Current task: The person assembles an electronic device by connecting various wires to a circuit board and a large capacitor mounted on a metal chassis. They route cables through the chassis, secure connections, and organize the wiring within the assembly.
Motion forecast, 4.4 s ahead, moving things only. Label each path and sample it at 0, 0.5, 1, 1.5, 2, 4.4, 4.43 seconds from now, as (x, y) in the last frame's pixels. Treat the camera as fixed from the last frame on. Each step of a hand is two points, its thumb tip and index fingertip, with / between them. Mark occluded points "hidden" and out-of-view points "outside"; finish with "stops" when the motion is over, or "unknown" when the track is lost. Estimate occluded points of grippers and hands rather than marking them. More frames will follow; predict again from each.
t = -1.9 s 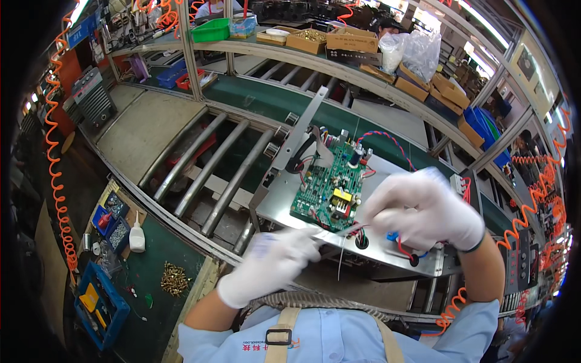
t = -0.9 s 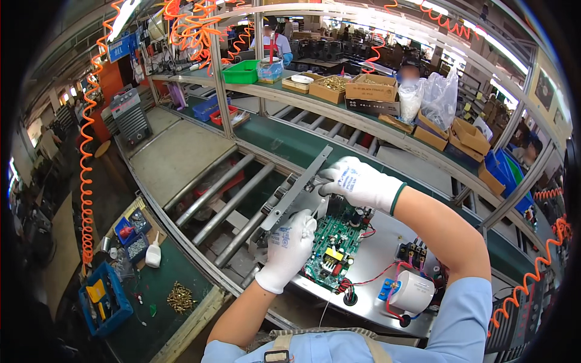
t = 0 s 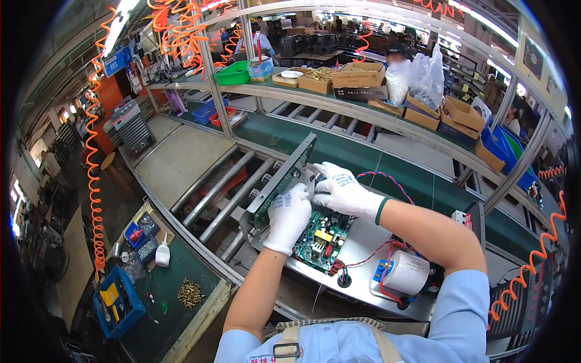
left hand: (301, 197)/(304, 192) (307, 195)/(311, 192) (313, 198)/(311, 204) (312, 194)/(310, 192) (298, 199)/(295, 191) (319, 296)/(321, 286) (319, 295)/(322, 284)
right hand: (317, 203)/(317, 193) (326, 198)/(326, 197) (324, 199)/(328, 201) (321, 194)/(322, 193) (289, 197)/(288, 202) (341, 302)/(335, 299) (341, 308)/(337, 305)

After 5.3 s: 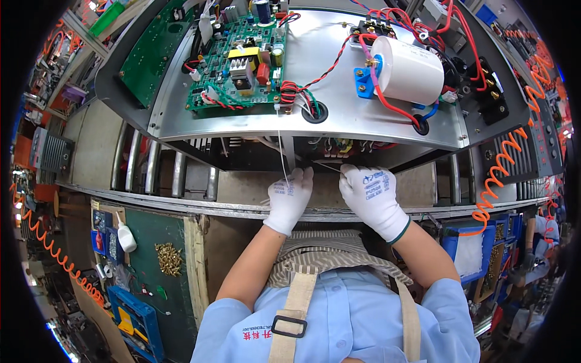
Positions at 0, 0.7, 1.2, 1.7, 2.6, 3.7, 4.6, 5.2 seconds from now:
bunch of white cable ties: (267, 201) (275, 204) (336, 205) (334, 205) hidden hidden hidden hidden
white cable tie: (328, 167) (317, 167) hidden hidden (313, 170) hidden (326, 159) (326, 159)
left hand: (309, 175)/(300, 178) (312, 169)/(304, 178) (304, 165)/(303, 170) (302, 170)/(304, 173) (305, 179)/(306, 168) (294, 179)/(303, 154) (311, 211)/(317, 186) (304, 213)/(303, 206)
right hand: (344, 180)/(345, 174) (333, 175)/(337, 172) (325, 167)/(329, 168) (321, 167)/(325, 164) (320, 178)/(319, 168) (314, 178)/(313, 169) (326, 204)/(324, 201) (324, 212)/(318, 202)

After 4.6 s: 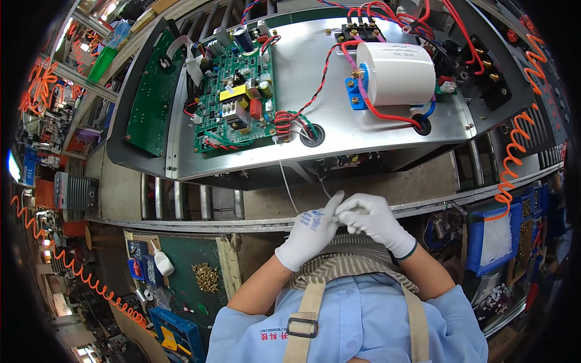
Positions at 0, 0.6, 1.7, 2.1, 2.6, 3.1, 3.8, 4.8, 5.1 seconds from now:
white cable tie: hidden hidden hidden (301, 192) (305, 184) (308, 185) (313, 188) stops
left hand: (333, 219)/(336, 194) (326, 222)/(325, 215) (294, 192)/(294, 183) (306, 183)/(305, 170) (306, 183)/(307, 170) (332, 189)/(333, 184) (316, 195)/(320, 180) (317, 188)/(314, 188) (321, 190)/(316, 188)
right hand: (345, 212)/(343, 209) (346, 218)/(340, 208) (316, 180)/(312, 177) (317, 177)/(318, 172) (326, 175)/(328, 179) (329, 184)/(325, 177) (335, 182)/(326, 180) (333, 188)/(330, 184) (329, 190)/(328, 187)

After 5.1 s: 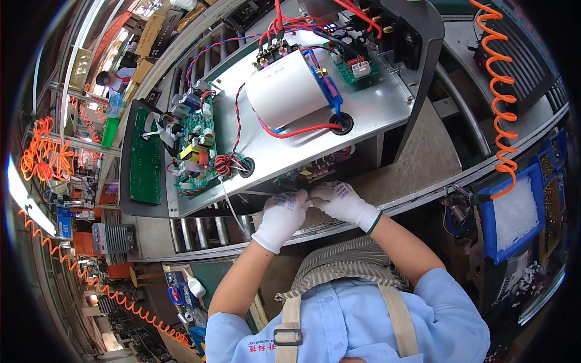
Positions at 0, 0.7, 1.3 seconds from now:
white cable tie: (310, 200) (307, 193) (327, 206)
left hand: (304, 204)/(300, 203) (300, 201)/(301, 177) (257, 236)/(254, 229)
right hand: (313, 202)/(314, 199) (320, 195)/(319, 198) (427, 148)/(440, 121)

